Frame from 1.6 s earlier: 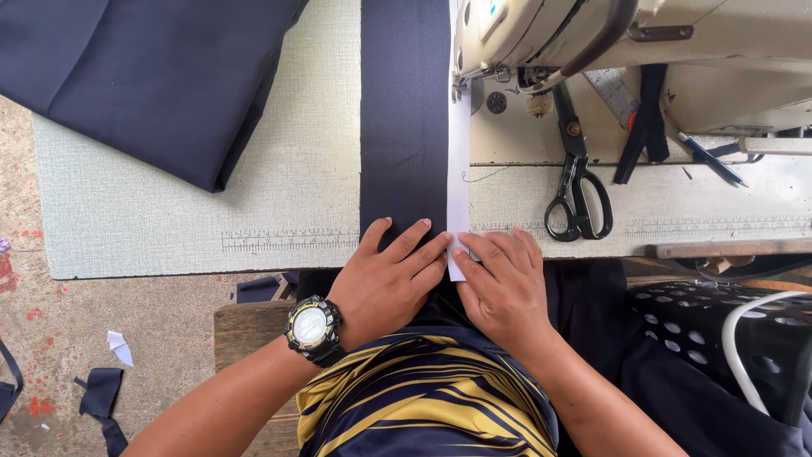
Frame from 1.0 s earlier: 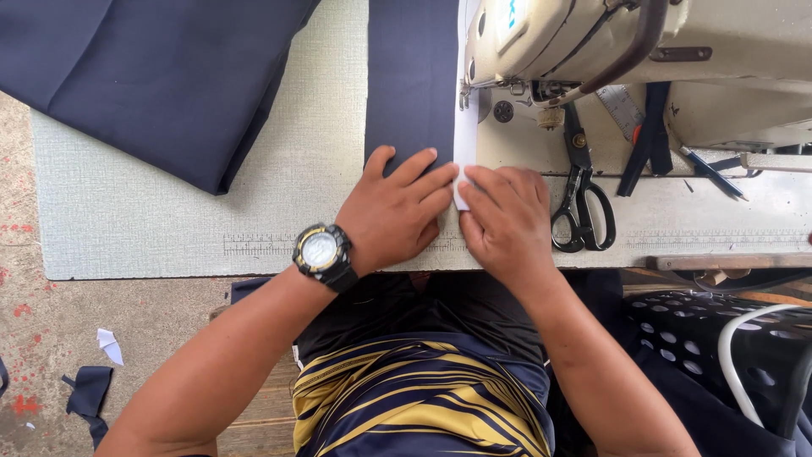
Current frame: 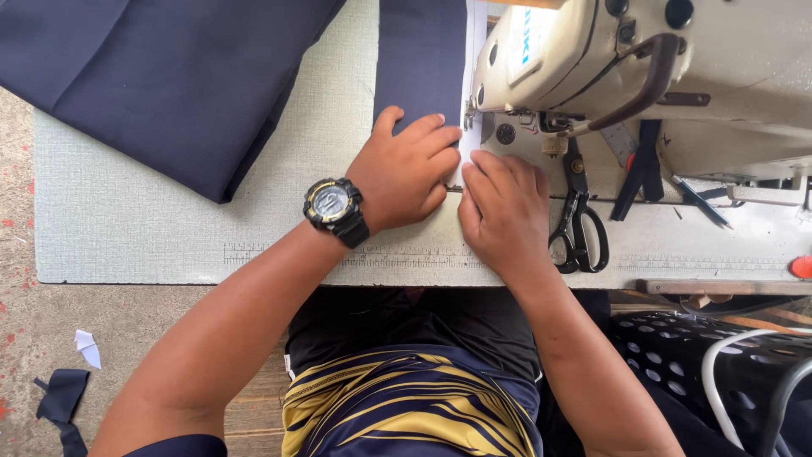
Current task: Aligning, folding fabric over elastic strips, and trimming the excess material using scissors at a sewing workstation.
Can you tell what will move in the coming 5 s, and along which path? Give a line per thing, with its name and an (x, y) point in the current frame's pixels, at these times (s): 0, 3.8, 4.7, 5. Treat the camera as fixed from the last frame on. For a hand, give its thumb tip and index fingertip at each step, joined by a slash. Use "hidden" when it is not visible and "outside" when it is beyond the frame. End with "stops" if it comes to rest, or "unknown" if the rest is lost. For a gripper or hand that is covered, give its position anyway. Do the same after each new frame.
navy fabric strip with white elastic band: (426, 63) (373, 266) (350, 302) (348, 306)
black tailor's scissors: (576, 197) (564, 277) (467, 309) (464, 311)
left hand: (440, 174)/(448, 163) (340, 296)/(333, 295) (326, 318)/(315, 335) (326, 319)/(314, 336)
right hand: (466, 185)/(466, 168) (545, 345)/(556, 308) (495, 370)/(481, 316) (488, 373)/(478, 322)

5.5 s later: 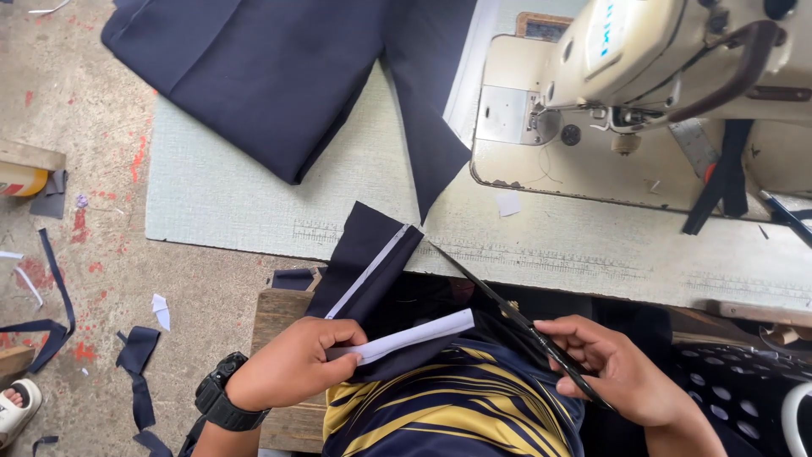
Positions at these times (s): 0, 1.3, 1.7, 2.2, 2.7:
navy fabric strip with white elastic band: (374, 324) (348, 265) (322, 275) (333, 310) (365, 308)
black tailor's scissors: (514, 315) (664, 228) (672, 226) stops
navy fabric strip with white elastic band: (438, 89) (438, 89) (476, 65) (256, 21) (259, 82)
left hand: (357, 356)/(361, 367) (335, 298)/(326, 299) (320, 311)/(313, 310) (326, 348)/(319, 346) (354, 339)/(367, 336)
right hand: (554, 382)/(537, 327) (640, 291)/(659, 255) (432, 197)/(457, 151) (240, 142)/(235, 126) (331, 179)/(346, 123)

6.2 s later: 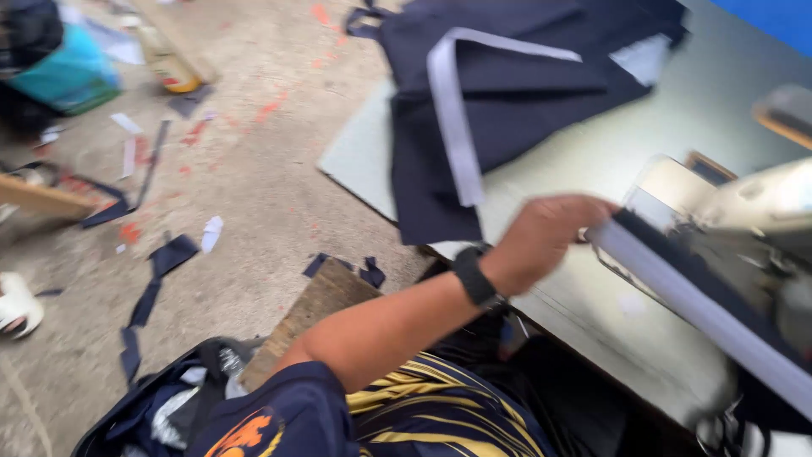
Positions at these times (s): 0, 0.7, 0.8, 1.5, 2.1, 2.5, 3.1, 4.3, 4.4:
navy fabric strip with white elastic band: (717, 311) (619, 313) (617, 310) (553, 396) (702, 303) (655, 320) (674, 329) (661, 321) (665, 320)
left hand: (603, 215)/(616, 216) (578, 331)/(587, 318) (574, 329)/(584, 316) (529, 396)/(519, 397) (595, 272)/(602, 274) (563, 316)/(568, 313) (540, 259)/(584, 252) (555, 299)/(563, 291) (556, 290)/(565, 285)

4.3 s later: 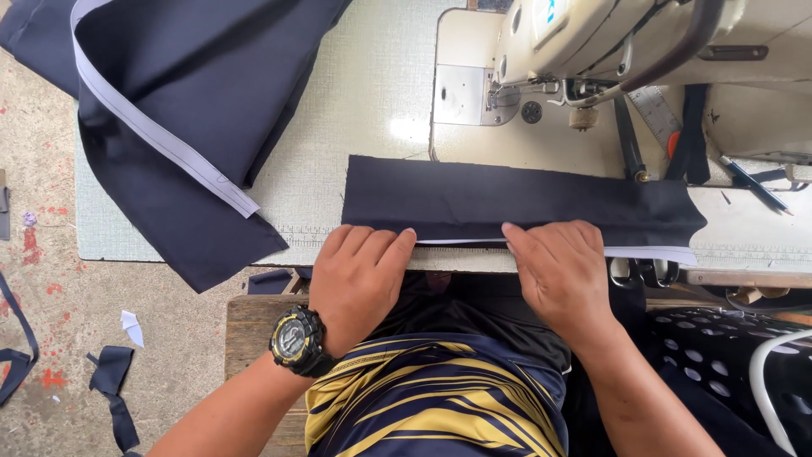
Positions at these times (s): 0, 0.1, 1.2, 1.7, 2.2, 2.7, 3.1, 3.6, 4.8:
navy fabric strip with white elastic band: (514, 207) (517, 203) (519, 204) (516, 237) (520, 236) (526, 241) (527, 237) (535, 236) (512, 224)
navy fabric strip with white elastic band: (140, 114) (140, 114) (140, 114) (140, 114) (103, 29) outside outside outside outside
left hand: (407, 246)/(410, 234) (403, 236)/(409, 226) (414, 236)/(411, 232) (434, 259)/(419, 216) (186, 67)/(133, 16) outside outside outside (462, 283)/(461, 229)
right hand: (514, 242)/(507, 235) (513, 235)/(506, 227) (503, 241)/(506, 233) (464, 252)/(468, 221) (444, 238)/(436, 209) (447, 242)/(440, 211) (449, 239)/(442, 208) (448, 238)/(442, 207) (450, 227)/(434, 183)

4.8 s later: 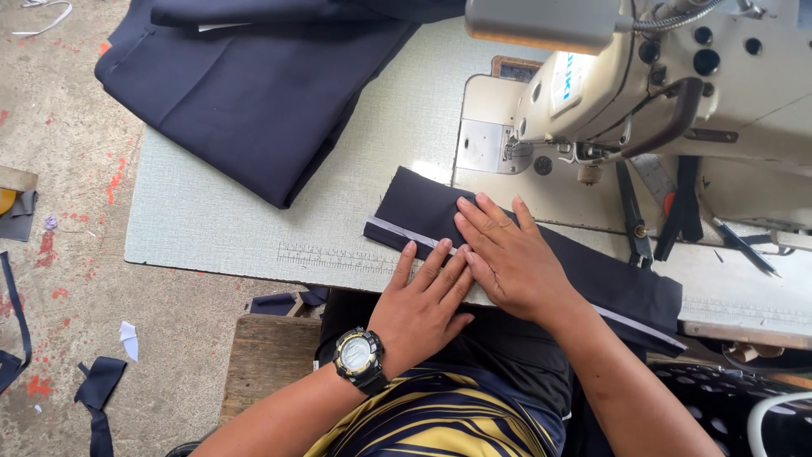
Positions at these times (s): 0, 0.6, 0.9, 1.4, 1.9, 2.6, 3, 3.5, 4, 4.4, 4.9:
navy fabric strip with white elastic band: (523, 260) (523, 265) (521, 260) (525, 255) (530, 257) (472, 259) (440, 342) (350, 288) (384, 327) (556, 276) (579, 332)
left hand: (473, 312)/(476, 262) (455, 306)/(456, 260) (437, 300)/(437, 275) (394, 272)/(388, 265) (391, 255)/(380, 233) (388, 343)/(377, 336) (470, 331)/(518, 341) (323, 238)/(379, 261) (363, 289)/(407, 313) (526, 276)/(489, 310) (614, 364)/(600, 346)
right hand: (466, 259)/(454, 218) (459, 275)/(455, 239) (462, 296)/(462, 278) (465, 276)/(468, 266) (467, 271)/(476, 257) (444, 340)/(447, 335) outside (482, 288)/(484, 272) (516, 179)/(512, 190) (565, 383)/(584, 287) (604, 355)/(595, 363)

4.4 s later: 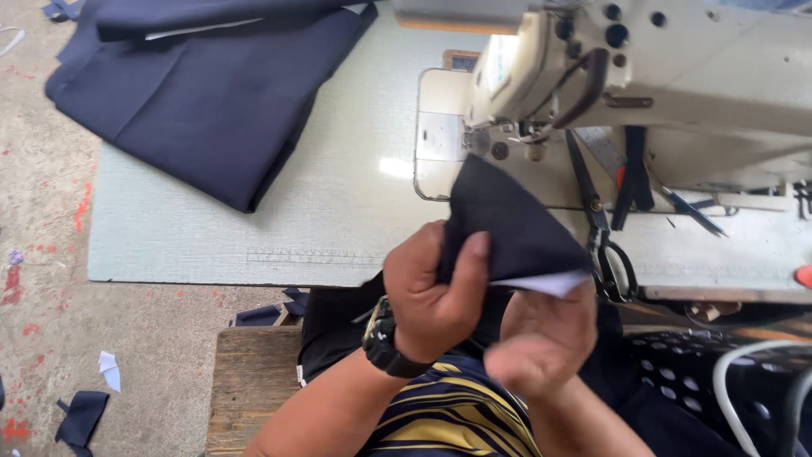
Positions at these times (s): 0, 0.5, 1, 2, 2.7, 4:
navy fabric strip with white elastic band: (501, 241) (520, 286) (512, 294) (472, 280) (452, 287) (471, 299)
left hand: (471, 242)/(442, 280) (549, 309)/(537, 296) (526, 309)/(519, 298) (474, 277)/(476, 274) (469, 300)/(477, 286) (486, 315)/(483, 304)
right hand: (518, 340)/(533, 251) (543, 304)/(540, 316) (559, 313)/(541, 298) (497, 284)/(516, 281) (466, 306)/(492, 284) (504, 294)/(499, 295)

